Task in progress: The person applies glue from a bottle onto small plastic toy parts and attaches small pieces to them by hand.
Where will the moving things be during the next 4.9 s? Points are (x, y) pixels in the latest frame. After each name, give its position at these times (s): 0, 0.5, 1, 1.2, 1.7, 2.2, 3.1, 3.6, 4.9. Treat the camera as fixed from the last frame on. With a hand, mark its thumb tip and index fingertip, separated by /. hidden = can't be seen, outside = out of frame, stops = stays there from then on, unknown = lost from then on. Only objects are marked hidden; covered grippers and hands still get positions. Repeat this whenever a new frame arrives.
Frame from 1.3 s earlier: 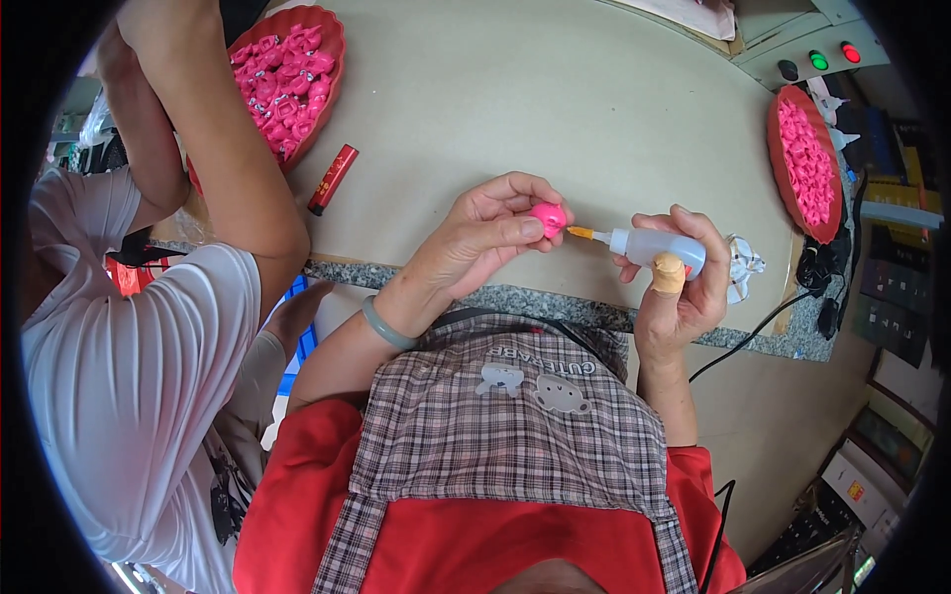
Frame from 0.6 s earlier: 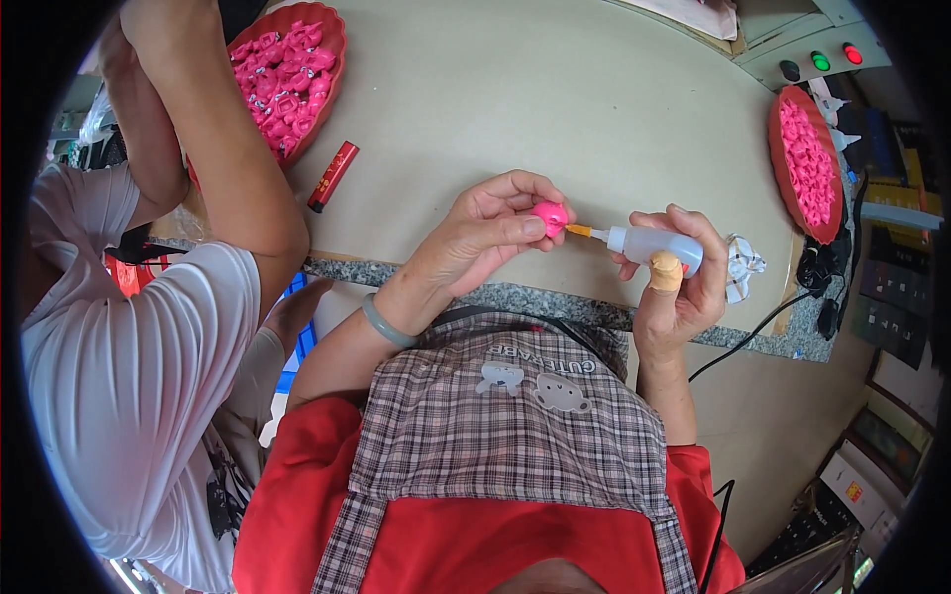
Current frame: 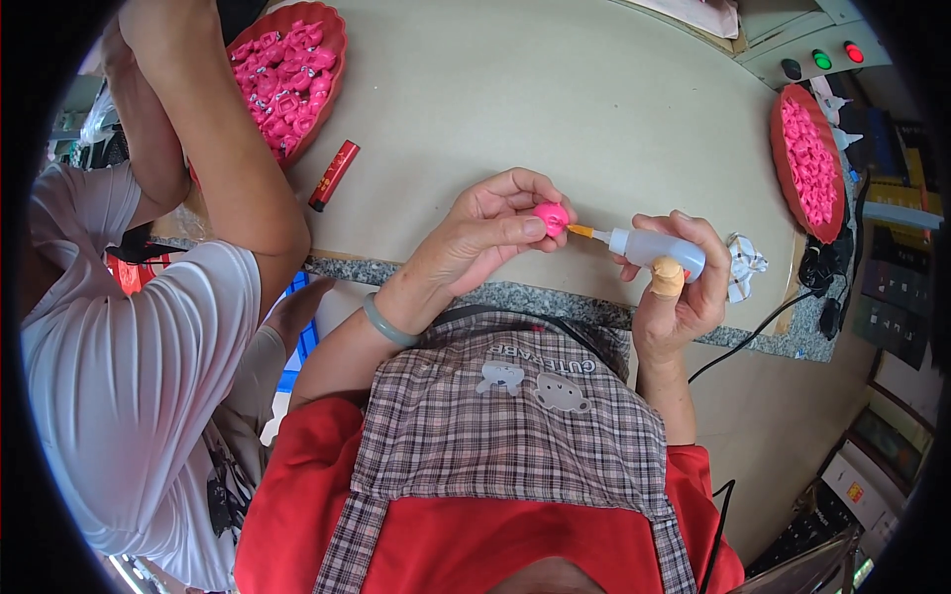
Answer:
right hand: (666, 249)/(677, 213) (663, 251)/(675, 212) (649, 265)/(674, 225) stops

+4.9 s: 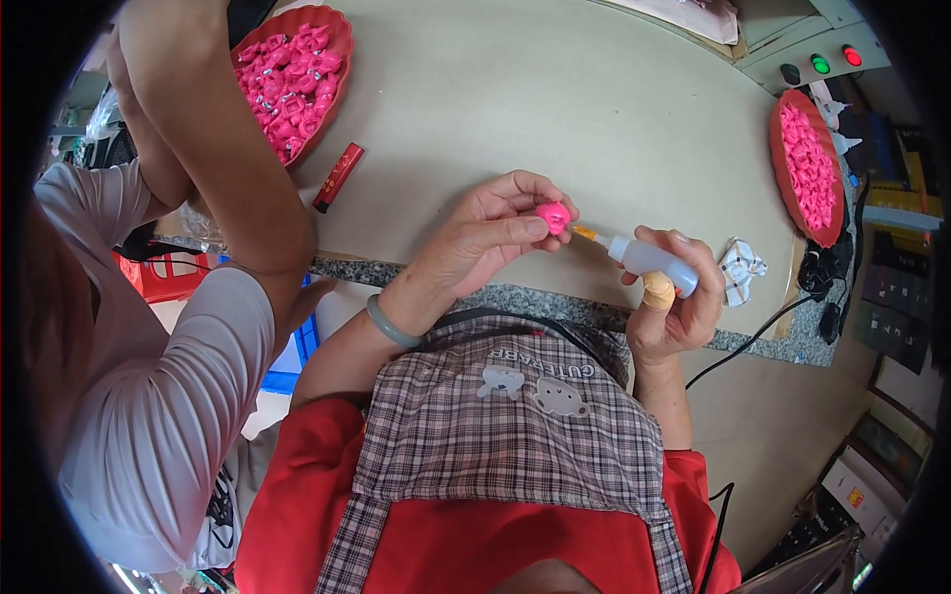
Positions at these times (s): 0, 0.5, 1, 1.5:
small pink plastic toy part: (553, 217) (554, 222) (551, 216) (469, 136)
translucent glue bottle with orange nozzle: (649, 260) (650, 268) (654, 259) (661, 202)
left hand: (542, 222)/(559, 195) (541, 228)/(559, 199) (538, 221)/(557, 195) (448, 138)/(468, 116)
right hand: (651, 274)/(680, 231) (647, 278)/(676, 234) (657, 271)/(682, 228) (668, 208)/(665, 177)

